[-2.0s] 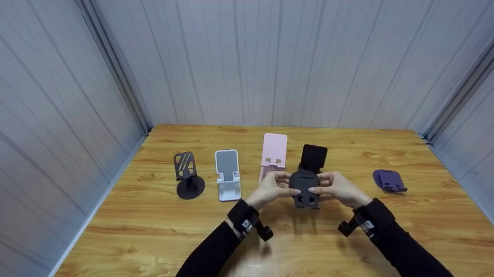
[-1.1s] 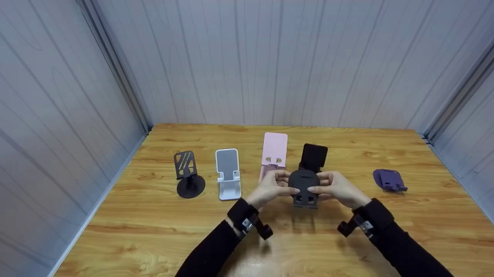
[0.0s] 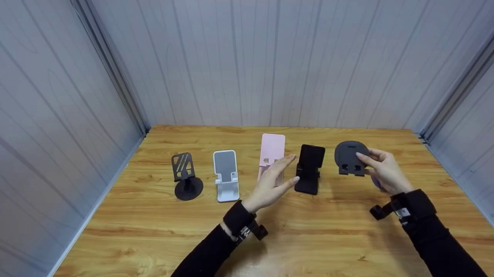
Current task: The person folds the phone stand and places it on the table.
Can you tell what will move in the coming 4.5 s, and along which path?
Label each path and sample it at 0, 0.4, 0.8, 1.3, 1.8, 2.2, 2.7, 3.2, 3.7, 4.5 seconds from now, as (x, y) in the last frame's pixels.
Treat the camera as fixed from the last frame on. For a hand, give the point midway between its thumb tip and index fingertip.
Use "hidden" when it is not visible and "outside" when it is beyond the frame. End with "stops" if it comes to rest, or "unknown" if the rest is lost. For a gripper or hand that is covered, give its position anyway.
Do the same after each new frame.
dark gray round phone stand: (351, 158) (349, 166) (351, 175) stops
left hand: (294, 166) (287, 167) (279, 176) (271, 181) unknown
right hand: (353, 151) (353, 160) (357, 168) (358, 168) (358, 170) (357, 169) (351, 159) (341, 160) (328, 157) (319, 154)

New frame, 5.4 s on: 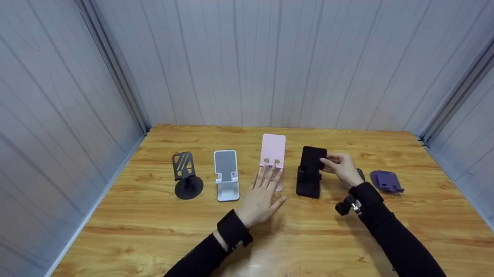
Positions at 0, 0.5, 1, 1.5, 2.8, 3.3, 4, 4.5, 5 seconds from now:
black rectangular phone stand: (310, 172) (312, 171) (309, 176) (300, 183) (301, 184) (302, 186) (301, 188) (296, 189) (295, 190)
left hand: (280, 182) (283, 173) (279, 178) (280, 182) (287, 189) (289, 190) (288, 190) (280, 181) (282, 179)
right hand: (319, 158) (321, 158) (318, 163) (312, 171) (300, 171) (304, 174) (302, 169) (302, 172) (296, 178)

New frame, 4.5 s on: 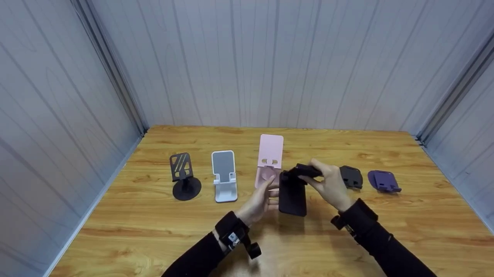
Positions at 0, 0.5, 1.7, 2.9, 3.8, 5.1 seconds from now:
black rectangular phone stand: (294, 189) (293, 192) (291, 186) (294, 188) (298, 187) (324, 172)
right hand: (300, 173) (294, 179) (300, 176) (299, 184) (303, 183) (326, 167)

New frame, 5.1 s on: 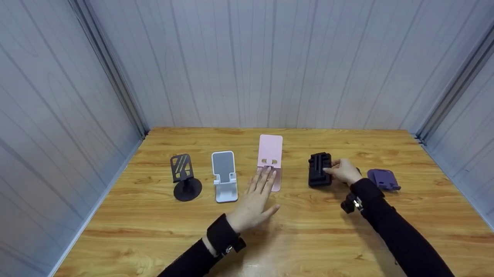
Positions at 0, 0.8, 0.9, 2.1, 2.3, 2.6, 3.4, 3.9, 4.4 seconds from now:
left hand: (273, 188) (263, 185) (263, 185) (261, 186) (264, 187) (269, 190) (270, 190) (270, 191) (271, 178)
right hand: (325, 166) (325, 170) (326, 172) (306, 157) (300, 156) (292, 154) (287, 149) (277, 156) (280, 158)

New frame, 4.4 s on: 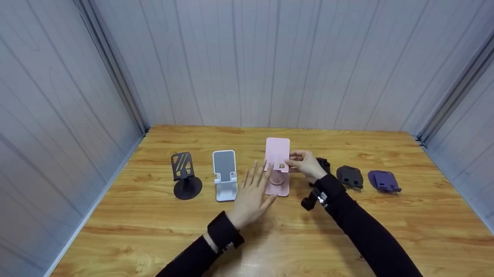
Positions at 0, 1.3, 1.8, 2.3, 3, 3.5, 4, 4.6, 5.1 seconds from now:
pink phone stand: (277, 166) (282, 173) (279, 179) (278, 178) (280, 181) stops
left hand: (271, 178) (263, 169) (266, 176) (269, 174) (272, 174) (275, 176) (274, 180) stops
right hand: (281, 158) (290, 166) (286, 169) (284, 173) (286, 179) (288, 178) (288, 181) stops

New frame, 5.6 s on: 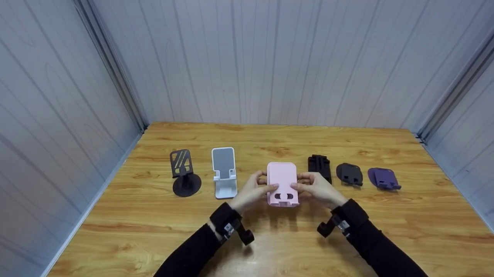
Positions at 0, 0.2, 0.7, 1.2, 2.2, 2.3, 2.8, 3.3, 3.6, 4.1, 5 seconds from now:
pink phone stand: (283, 184) (283, 184) (283, 182) (291, 167) stops
left hand: (273, 179) (272, 179) (272, 174) (267, 164) (263, 171) (263, 171) unknown
right hand: (288, 182) (288, 183) (288, 180) (296, 165) (297, 163) (297, 163) (298, 167) (295, 159) (293, 156) (290, 158) (301, 171)

